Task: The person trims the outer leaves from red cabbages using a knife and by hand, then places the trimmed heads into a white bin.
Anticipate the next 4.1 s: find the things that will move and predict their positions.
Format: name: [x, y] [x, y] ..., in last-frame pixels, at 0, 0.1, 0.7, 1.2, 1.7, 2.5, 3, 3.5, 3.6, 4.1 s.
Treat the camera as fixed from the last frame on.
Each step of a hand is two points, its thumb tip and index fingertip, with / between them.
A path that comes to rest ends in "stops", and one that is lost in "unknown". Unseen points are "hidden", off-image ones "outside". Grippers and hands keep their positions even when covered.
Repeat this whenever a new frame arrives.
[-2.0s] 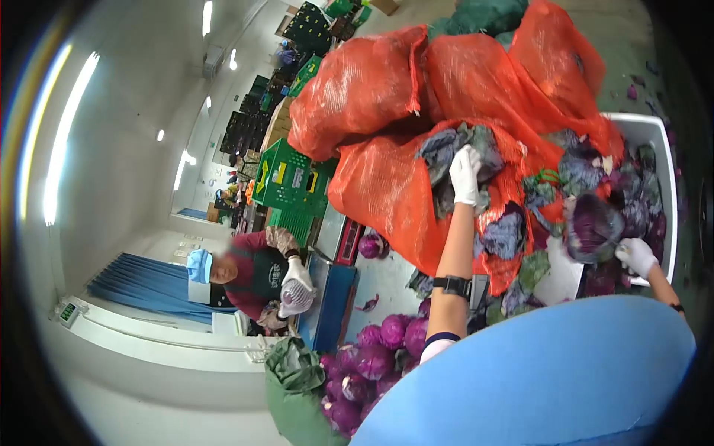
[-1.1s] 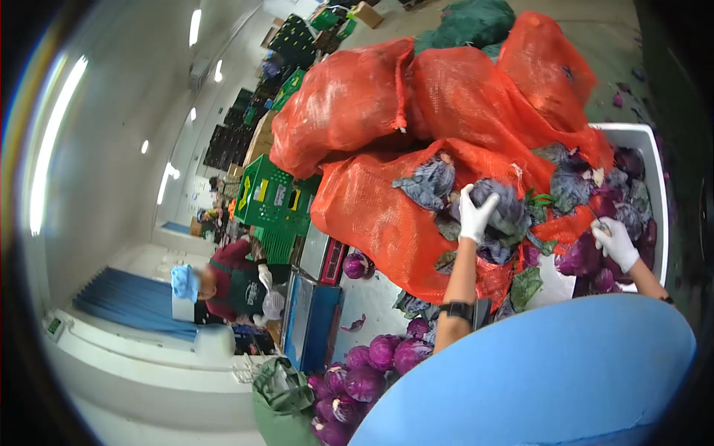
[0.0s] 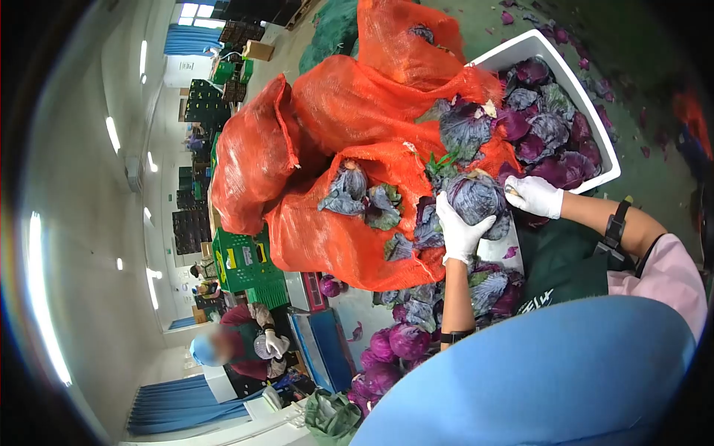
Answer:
red cabbage head: [479, 202] [478, 201] [479, 200] [421, 251] [476, 251] [472, 250] [474, 260] [477, 257] [483, 263] [483, 254]
small knife: [508, 190] [505, 189] [496, 198] [489, 205] [493, 207] [469, 220] [456, 240] [479, 209] [464, 243] [477, 225]
large blue-green cabbage leaf: hidden hidden hidden [450, 235] [441, 202] stops
left hand: [492, 219]/[441, 191] [492, 219]/[441, 191] [494, 214]/[444, 189] [429, 272]/[428, 250] [495, 267]/[445, 252] [494, 249]/[443, 247] [500, 265]/[448, 255] [495, 281]/[448, 260] [491, 285]/[451, 254] [493, 265]/[449, 261]
right hand: [508, 197]/[512, 191] [505, 195]/[509, 189] [503, 183]/[505, 183] [492, 218]/[483, 191] [492, 216]/[488, 204] [480, 220]/[472, 207] [475, 246]/[471, 230] [483, 221]/[471, 198] [478, 254]/[480, 235] [487, 232]/[497, 223]

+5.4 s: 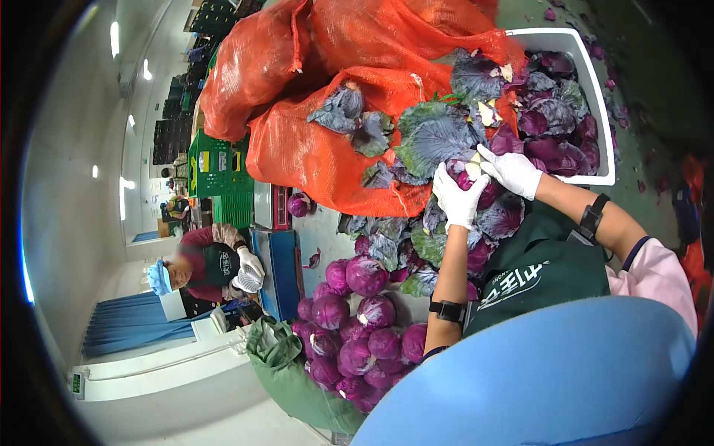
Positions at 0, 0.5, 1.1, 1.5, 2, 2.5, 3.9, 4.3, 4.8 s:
red cabbage head: [471, 181] [472, 181] [464, 206] [462, 194] [456, 195] [471, 188] [484, 188] [466, 206] [483, 196]
small knife: [477, 158] [475, 151] [479, 153] [478, 166] [465, 167] [478, 157] [481, 151] [476, 161] [470, 173]
cabbage stem end with leaves: [480, 78] [480, 78] [480, 78] [480, 78] [480, 78] [519, 91] [554, 95] stops
left hand: [486, 179]/[439, 164] [486, 180]/[442, 161] [479, 226]/[437, 196] [480, 212]/[434, 185] [478, 207]/[437, 184] [478, 203]/[438, 182] [502, 211]/[456, 178] [476, 207]/[440, 199] [512, 203]/[461, 184]
right hand: [491, 168]/[477, 155] [488, 147]/[475, 141] [472, 176]/[474, 134] [479, 192]/[474, 145] [472, 179]/[460, 163] [479, 161]/[478, 155] [494, 168]/[498, 155] [510, 154]/[506, 132] [486, 196]/[491, 178]

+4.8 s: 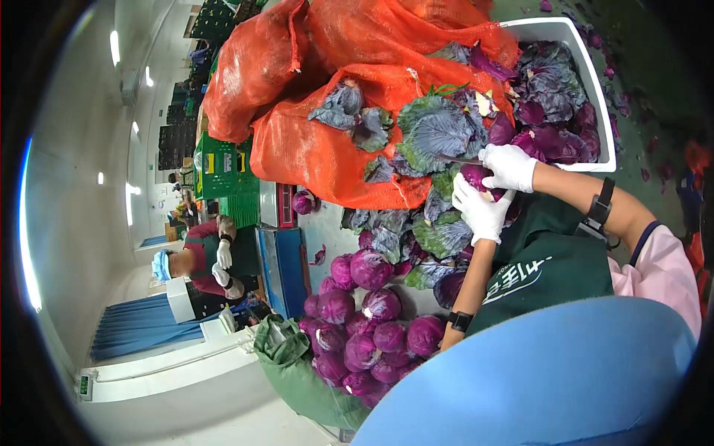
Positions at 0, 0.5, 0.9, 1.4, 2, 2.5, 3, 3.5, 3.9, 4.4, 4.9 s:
red cabbage head: [481, 184] [475, 192] [470, 183] [472, 183] [450, 179] [446, 174] [424, 184] [348, 239] [356, 249] [446, 180] [464, 164]
small knife: [466, 162] [494, 132] [485, 157] [493, 135] [462, 162] [449, 151] [478, 140] [507, 154] [415, 175] [456, 138] [482, 136]
left hand: [510, 190]/[459, 173] [484, 210]/[449, 175] [480, 197]/[448, 171] [480, 199]/[447, 170] [430, 179]/[432, 168] [417, 165]/[435, 168] [404, 192]/[425, 173] [356, 240]/[358, 218] [366, 243]/[369, 220] [407, 199]/[416, 179] [480, 186]/[432, 176]
right hand: [483, 184]/[487, 166] [509, 152]/[515, 154] [481, 176]/[492, 163] [497, 157]/[503, 160] [480, 169]/[472, 155] [470, 173]/[471, 162] [483, 158]/[484, 142] [500, 160]/[497, 156] [421, 188]/[410, 169] [454, 147]/[457, 157] [479, 140]/[486, 152]

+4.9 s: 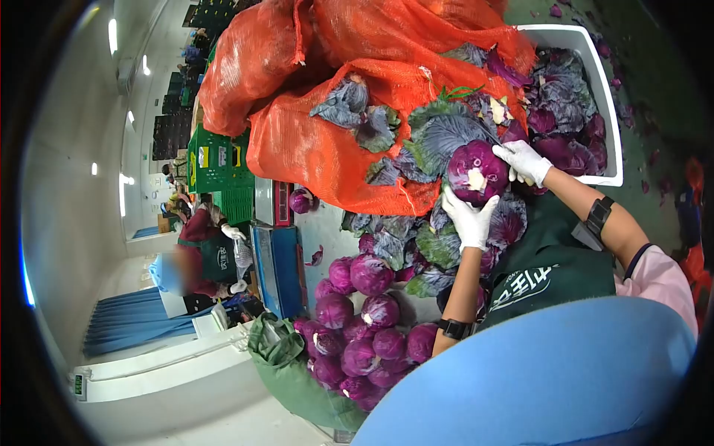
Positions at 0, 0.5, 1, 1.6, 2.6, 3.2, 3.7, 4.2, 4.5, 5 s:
red cabbage head: [477, 173] [496, 152] [501, 147] [487, 170] [493, 155] [506, 163] [488, 164] stops
small knife: [496, 145] [498, 139] [502, 127] [486, 126] [503, 136] [505, 140] stops
left hand: [492, 197]/[443, 184] [515, 171]/[466, 136] [521, 163]/[473, 129] [504, 192]/[453, 160] [516, 164]/[459, 148] [523, 179]/[475, 147] [500, 173]/[468, 156] [504, 176]/[473, 153] stops
right hand: [495, 150]/[499, 161] [512, 152]/[514, 132] [508, 136]/[517, 114] [497, 146]/[506, 132] [516, 156]/[506, 137] [509, 87]/[516, 76] [506, 173]/[515, 120] [509, 170]/[508, 122] [508, 174]/[512, 123] [513, 166]/[509, 126]

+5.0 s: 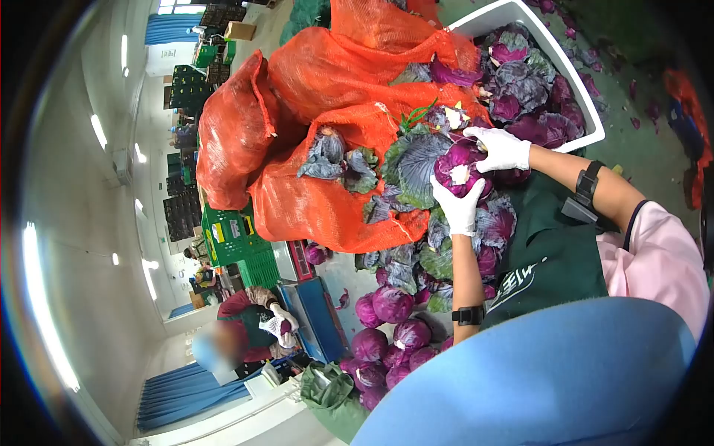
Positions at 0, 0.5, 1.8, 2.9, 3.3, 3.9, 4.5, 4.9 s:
red cabbage head: [462, 171] [455, 179] [457, 200] [445, 203] [446, 197] [444, 184] stops
small knife: [469, 144] [463, 159] [463, 160] [448, 199] [447, 206] [425, 158] [443, 179] [450, 122]
left hand: [478, 183]/[442, 168] [467, 180]/[431, 185] [473, 220]/[445, 209] [465, 218]/[417, 202] [465, 210]/[417, 200] [464, 189]/[414, 183] [466, 192]/[415, 183] [470, 199]/[418, 186]
right hand: [480, 169]/[466, 131] [475, 168]/[475, 138] [458, 182]/[462, 133] [460, 202]/[451, 170] [460, 211]/[451, 168] [438, 179]/[440, 157] [457, 179]/[453, 151] [449, 132]/[460, 149]

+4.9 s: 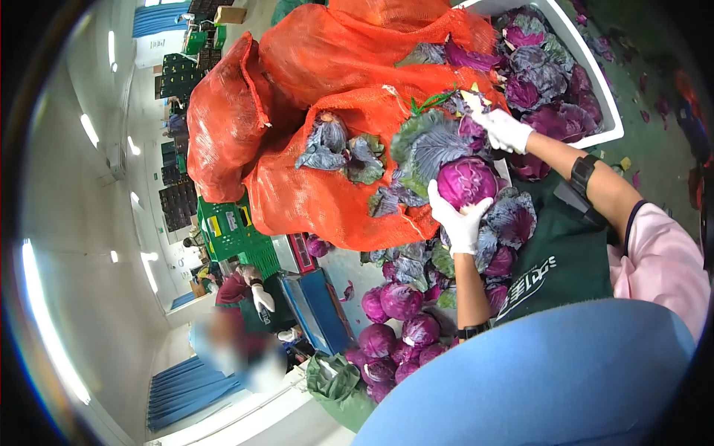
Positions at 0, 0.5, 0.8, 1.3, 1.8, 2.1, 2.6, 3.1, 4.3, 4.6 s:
red cabbage head: [466, 185] [467, 196] [468, 200] [468, 201] [474, 204] [480, 215] [478, 191] [483, 179] stops
small knife: [469, 111] [457, 155] [457, 73] [440, 192] [445, 166] [472, 161] [472, 156] [485, 171] [486, 154] [470, 163]
left hand: [490, 199]/[432, 182] [491, 215]/[433, 196] [492, 222]/[433, 201] [492, 221]/[434, 196] [492, 226]/[441, 200] [471, 216]/[458, 217] [508, 202]/[454, 182] [504, 188]/[448, 183] [505, 188]/[449, 189] [508, 188]/[450, 188]
right hand: [468, 123]/[479, 141] [479, 182]/[463, 159] [451, 117]/[450, 110] [462, 185]/[462, 172] [461, 184]/[464, 169] [484, 170]/[487, 160] [489, 185]/[479, 152] [500, 182]/[497, 144] [491, 171]/[490, 154] [490, 178]/[495, 164]

